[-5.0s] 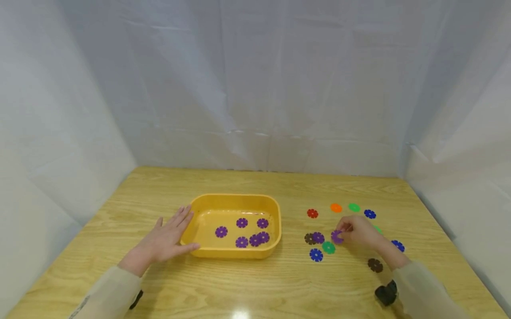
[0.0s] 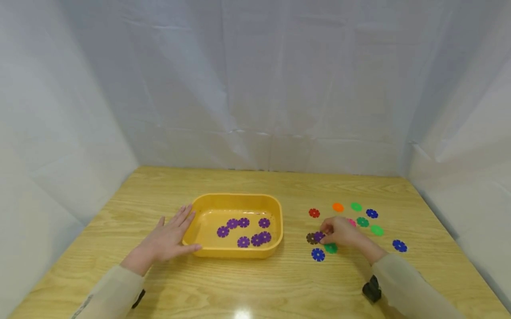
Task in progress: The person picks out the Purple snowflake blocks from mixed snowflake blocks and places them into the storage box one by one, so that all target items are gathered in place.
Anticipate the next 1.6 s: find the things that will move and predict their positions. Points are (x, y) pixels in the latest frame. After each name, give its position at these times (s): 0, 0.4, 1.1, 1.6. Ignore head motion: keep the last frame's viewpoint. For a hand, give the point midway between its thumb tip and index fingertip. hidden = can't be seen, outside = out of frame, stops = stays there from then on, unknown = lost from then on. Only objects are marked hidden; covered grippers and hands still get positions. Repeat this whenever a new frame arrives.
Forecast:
purple snowflake block: (319, 237) (321, 237) (316, 230) (293, 214)
right hand: (311, 234) (313, 234) (310, 224) (288, 211)

